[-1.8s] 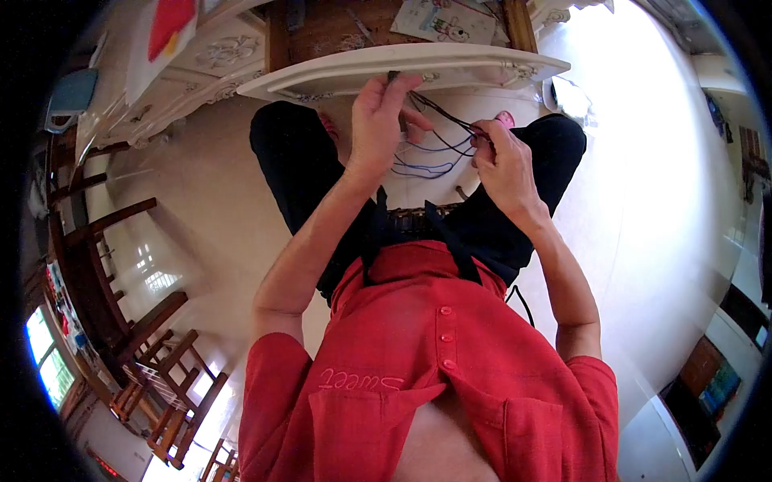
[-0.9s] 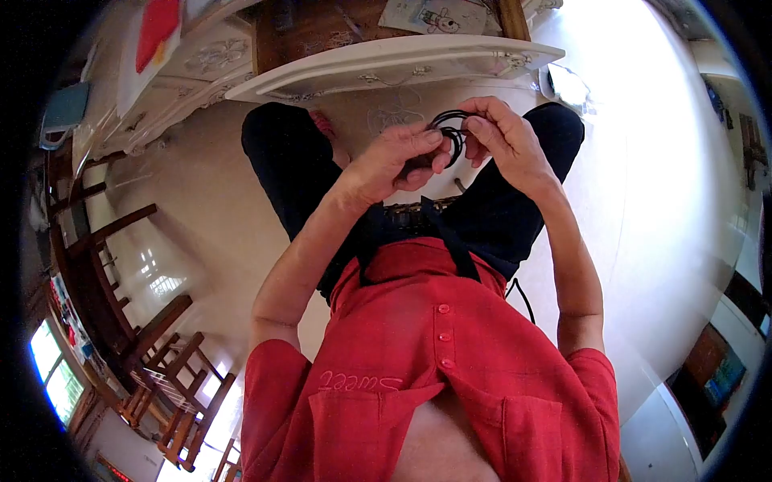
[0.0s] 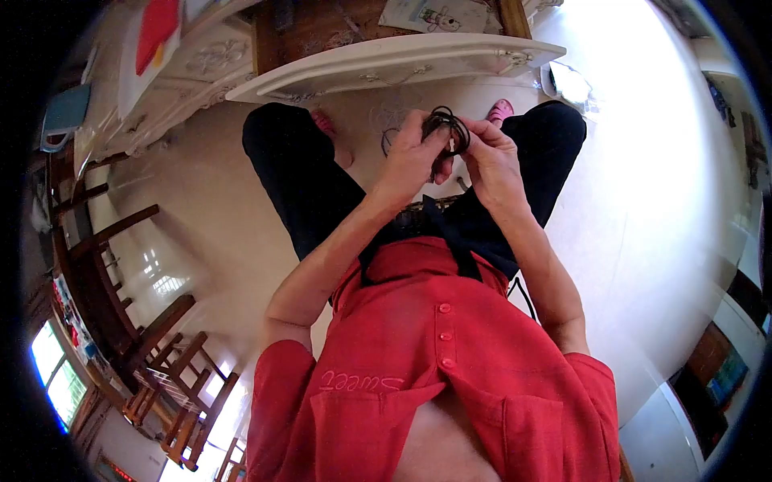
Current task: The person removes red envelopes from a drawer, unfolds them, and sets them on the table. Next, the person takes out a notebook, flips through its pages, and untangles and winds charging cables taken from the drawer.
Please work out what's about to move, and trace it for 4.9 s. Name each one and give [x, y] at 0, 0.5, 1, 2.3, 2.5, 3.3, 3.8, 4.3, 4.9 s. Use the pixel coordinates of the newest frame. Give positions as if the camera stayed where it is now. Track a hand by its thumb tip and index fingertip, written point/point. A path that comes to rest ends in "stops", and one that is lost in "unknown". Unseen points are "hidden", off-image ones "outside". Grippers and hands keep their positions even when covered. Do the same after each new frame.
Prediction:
black charging cable: [445, 130] [449, 115] [436, 107] [363, 93] [346, 68] outside outside hidden hidden
blue charging cable: [387, 140] [387, 140] [387, 140] [387, 140] [387, 140] [387, 140] [387, 140] [387, 140] [398, 125]
left hand: [452, 130]/[451, 129] [450, 115]/[450, 115] [438, 106]/[449, 102] [347, 93]/[357, 71] [330, 72]/[342, 58] outside outside [381, 98]/[393, 76] [366, 126]/[367, 121]
right hand: [465, 130]/[456, 120] [460, 129]/[457, 109] [456, 122]/[457, 103] [394, 52]/[392, 67] [370, 27]/[369, 44] [405, 44]/[403, 44] [403, 44]/[403, 46] [408, 129]/[407, 125] [386, 161]/[387, 144]

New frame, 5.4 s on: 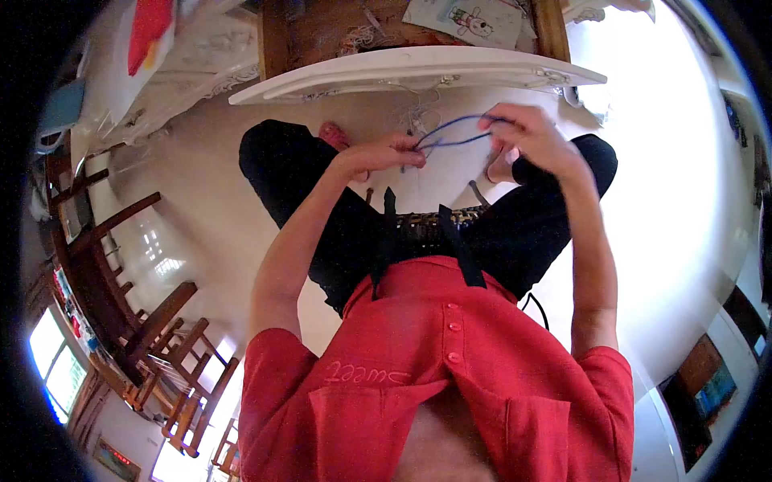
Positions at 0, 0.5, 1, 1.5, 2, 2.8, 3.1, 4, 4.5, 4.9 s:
blue charging cable: [451, 131] [513, 110] [504, 62] [458, 80] [470, 92] [447, 108] [455, 124] [461, 136] [443, 70] [449, 124]
left hand: [424, 166]/[424, 165] [417, 156]/[416, 159] [381, 112]/[403, 126] [362, 81]/[397, 88] [375, 72]/[401, 73] [368, 104]/[388, 109] [389, 100]/[398, 106] [430, 119]/[450, 123] [347, 141]/[367, 141] [276, 148]/[292, 150]
right hand: [496, 130]/[485, 127] [644, 105]/[636, 97] [668, 123]/[660, 112] [454, 217]/[441, 190] [444, 176]/[428, 182] [468, 195]/[459, 203] [442, 235]/[427, 212] [439, 227]/[437, 223] [539, 166]/[531, 148] [647, 169]/[642, 155]

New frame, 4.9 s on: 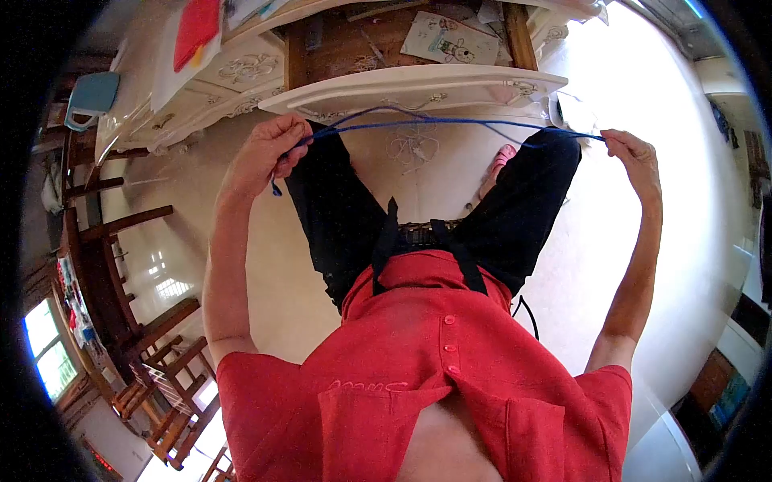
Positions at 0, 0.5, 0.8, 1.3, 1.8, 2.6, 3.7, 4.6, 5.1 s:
blue charging cable: [434, 119] [448, 154] [464, 149] [414, 125] [428, 20] [482, 128] [447, 152] [373, 91] [421, 167]
left hand: [301, 128]/[312, 133] [308, 158]/[324, 157] [334, 160]/[340, 168] [298, 139]/[301, 149] [360, 124]/[378, 126] [505, 176]/[506, 184] [422, 181]/[428, 196] [326, 95]/[344, 94] [429, 192]/[438, 196]
right hand: [609, 141]/[603, 132] [621, 156]/[617, 151] [600, 140]/[607, 128] [530, 145]/[526, 138] [521, 60]/[506, 53] [527, 62]/[520, 57] [479, 166]/[478, 119] [490, 157]/[476, 143] [433, 143]/[434, 148]

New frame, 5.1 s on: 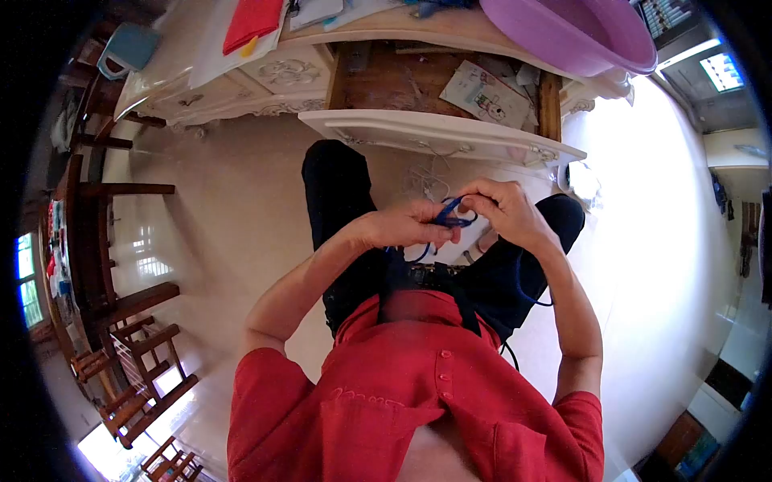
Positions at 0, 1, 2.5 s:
blue charging cable: [451, 217] [437, 205] [372, 22]
left hand: [455, 242]/[459, 246] [434, 181]/[425, 180] [356, 40]/[353, 35]
right hand: [468, 198]/[466, 202] [498, 197]/[494, 180] [519, 105]/[498, 101]

